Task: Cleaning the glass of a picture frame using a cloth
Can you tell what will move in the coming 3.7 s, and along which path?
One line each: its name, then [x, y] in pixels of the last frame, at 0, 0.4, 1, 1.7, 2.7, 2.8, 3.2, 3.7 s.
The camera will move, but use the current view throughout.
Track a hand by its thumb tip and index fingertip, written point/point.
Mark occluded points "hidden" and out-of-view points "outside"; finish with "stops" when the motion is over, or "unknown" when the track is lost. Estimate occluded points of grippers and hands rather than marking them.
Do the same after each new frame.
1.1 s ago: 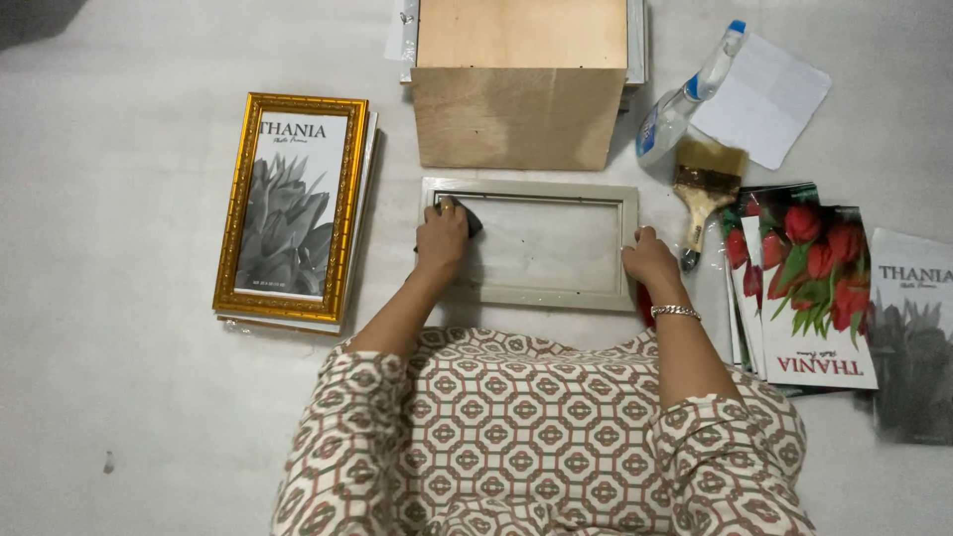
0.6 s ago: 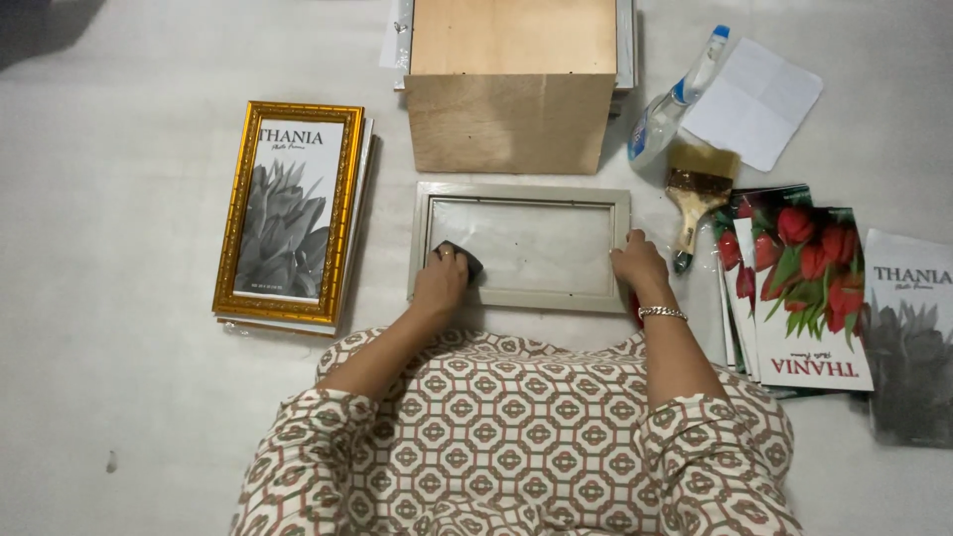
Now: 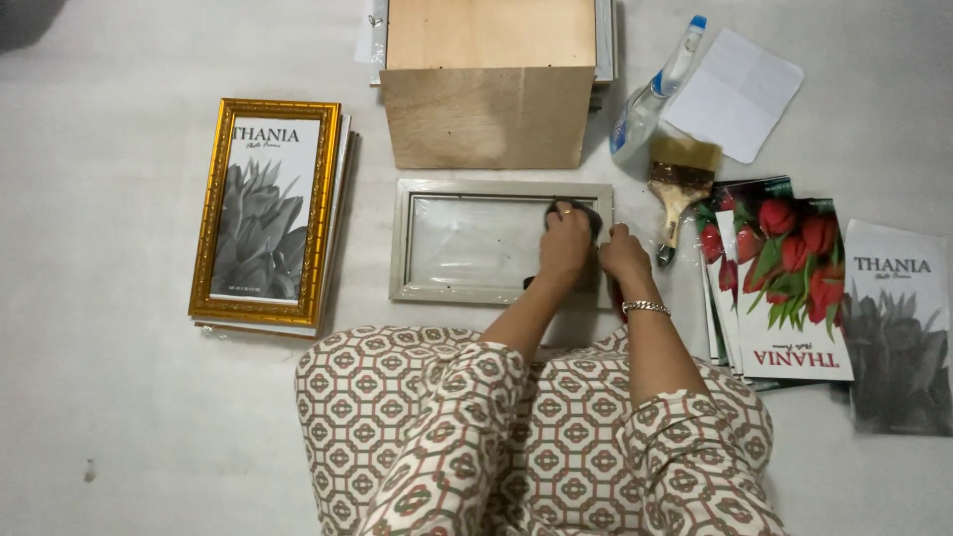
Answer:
dark cleaning cloth: [578, 223] [467, 233] [579, 246] [511, 262] [430, 239] [410, 220] [379, 231] [366, 245]
left hand: [576, 219]/[573, 217] [459, 237]/[461, 233] [581, 249]/[581, 247] [513, 256]/[523, 255] [427, 254]/[427, 233] [414, 233]/[406, 212] [383, 252]/[375, 223] [417, 239]/[412, 232]

